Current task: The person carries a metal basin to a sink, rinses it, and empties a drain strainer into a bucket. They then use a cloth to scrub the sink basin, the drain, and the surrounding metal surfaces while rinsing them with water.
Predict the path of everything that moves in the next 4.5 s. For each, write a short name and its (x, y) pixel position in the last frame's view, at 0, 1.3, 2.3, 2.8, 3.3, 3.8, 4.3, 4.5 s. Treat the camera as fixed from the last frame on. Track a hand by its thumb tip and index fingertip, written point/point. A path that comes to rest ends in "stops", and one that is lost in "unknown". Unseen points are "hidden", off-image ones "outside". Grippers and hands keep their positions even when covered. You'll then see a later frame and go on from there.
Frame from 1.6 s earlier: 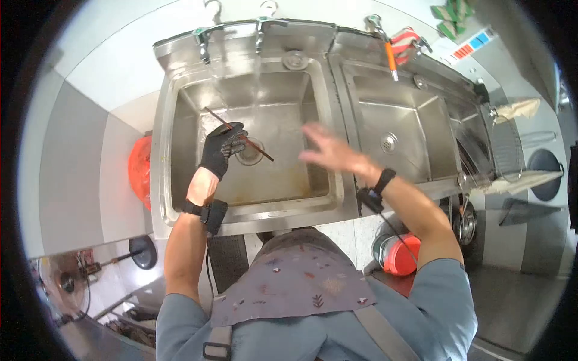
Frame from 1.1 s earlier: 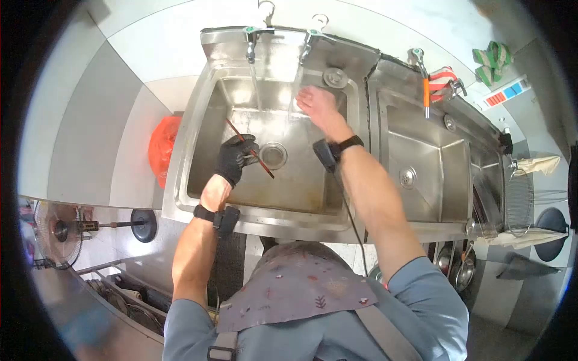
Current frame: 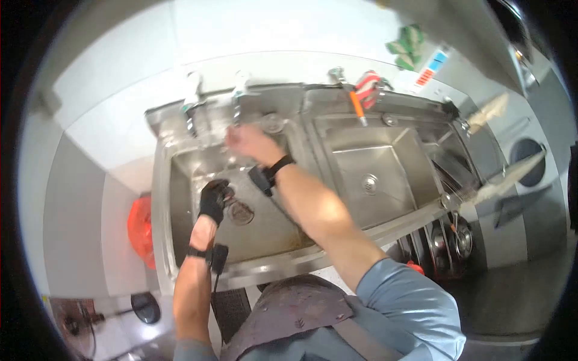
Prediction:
brown chopstick: (229, 196) (241, 168) hidden hidden hidden hidden hidden hidden
green striped cloth: (406, 46) (406, 46) (399, 39) (335, 110) (315, 157) (352, 228) (423, 204) (399, 216)
left hand: (224, 183)/(226, 181) (244, 151)/(248, 148) (269, 215)/(267, 212) (288, 216)/(287, 211) (293, 209)/(292, 204) (323, 209)/(327, 205) (320, 215)/(319, 213) (319, 216)/(318, 214)
right hand: (230, 139)/(231, 139) (290, 157)/(290, 144) (414, 30)/(417, 26) (346, 99)/(335, 91) (324, 166)/(317, 154) (366, 232)/(362, 225) (428, 212)/(430, 204) (403, 227)/(408, 216)

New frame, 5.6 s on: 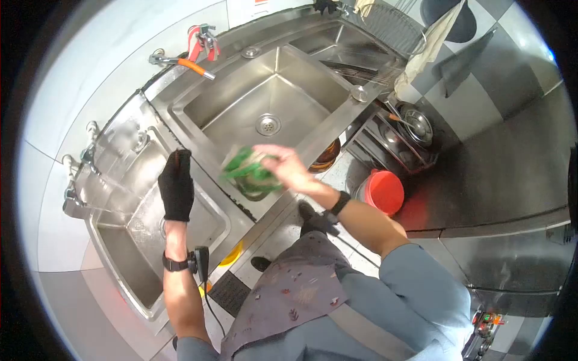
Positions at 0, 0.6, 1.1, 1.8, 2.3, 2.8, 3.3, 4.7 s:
brown chopstick: hidden (358, 81) (331, 84) (285, 92) (268, 101) (280, 94) (244, 134) (164, 206)
green striped cloth: (250, 171) (390, 98) (383, 86) (312, 45) (290, 29) (324, 64) (235, 46) (171, 148)
round steel drain cover: (359, 93) (359, 93) (353, 94) (297, 85) (281, 95) (293, 87) (260, 121) (167, 179)
left hand: (184, 168)/(187, 152) (363, 86)/(352, 85) (348, 91)/(340, 91) (290, 82)/(287, 86) (272, 93)/(271, 97) (288, 83)/(283, 86) (250, 120)/(248, 125) (158, 187)/(159, 188)
right hand: (263, 161)/(255, 149) (400, 102)/(399, 97) (387, 89)/(387, 83) (313, 55)/(303, 49) (293, 37)/(284, 34) (337, 77)/(328, 75) (243, 49)/(235, 44) (179, 151)/(163, 155)

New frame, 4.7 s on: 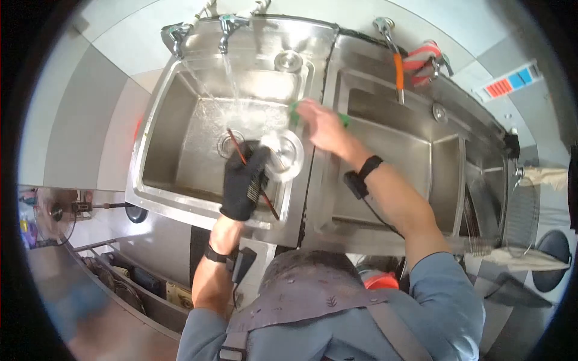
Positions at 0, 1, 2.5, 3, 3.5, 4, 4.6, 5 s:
brown chopstick: (253, 174) (262, 219) (290, 169) (280, 174) (279, 186) (235, 189) (117, 218) (107, 230)
green striped cloth: (312, 116) (420, 221) (335, 152) (325, 157) (322, 205) (297, 178) (165, 201) (159, 205)
round steel drain cover: (282, 155) (296, 202) (327, 138) (314, 142) (316, 152) (253, 152) (101, 199) (89, 213)
left hand: (266, 152)/(266, 151) (271, 187)/(269, 191) (293, 146)/(293, 139) (285, 150)/(284, 148) (281, 154)/(280, 153) (228, 154)/(233, 155) (104, 198)/(108, 196) (92, 212)/(97, 210)
right hand: (314, 126)/(299, 111) (433, 235)/(434, 221) (342, 147)/(342, 146) (328, 169)/(328, 152) (327, 213)/(324, 208) (312, 187)/(310, 177) (169, 194)/(168, 185) (164, 200)/(160, 188)

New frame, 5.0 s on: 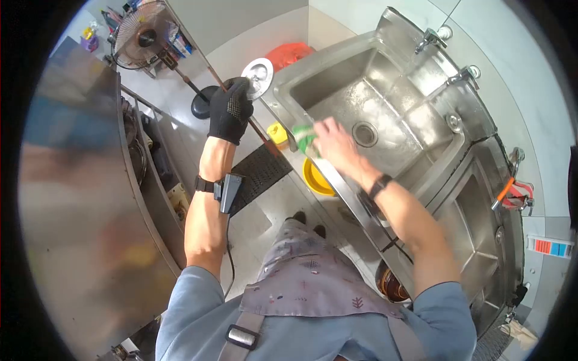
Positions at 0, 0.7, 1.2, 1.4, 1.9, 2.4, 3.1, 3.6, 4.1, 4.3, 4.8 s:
brown chopstick: (242, 110) (226, 61) (242, 43) (250, 38) (252, 33) (301, 55) (456, 164) (459, 161) (459, 127) (458, 123) (428, 143)
green striped cloth: (306, 140) (320, 46) (361, 34) (340, 36) (278, 73) (339, 157) (426, 222) (425, 226) (416, 222) (416, 222) (481, 155)
round steel drain cover: (257, 78) (242, 43) (260, 32) (268, 27) (271, 17) (329, 45) (474, 175) stops
round steel drain strainer: (454, 123) (454, 123) (454, 123) (454, 123) (454, 123) (454, 123) (454, 123) (454, 123) (458, 125) (456, 124) (428, 148)
left hand: (245, 78)/(250, 82) (234, 46)/(236, 48) (253, 34)/(255, 36) (261, 26)/(262, 29) (264, 17)/(267, 20) (321, 38)/(321, 42) (470, 167)/(464, 167) (470, 155)/(468, 155) (466, 132)/(461, 124) (466, 126)/(460, 121) (441, 156)/(432, 144)
right hand: (317, 141)/(321, 128) (330, 48)/(331, 38) (361, 32)/(369, 28) (342, 35)/(350, 30) (275, 83)/(276, 71) (340, 171)/(336, 155) (437, 232)/(445, 223) (435, 237)/(441, 227) (431, 228)/(433, 220) (431, 231)/(433, 223) (492, 160)/(493, 155)

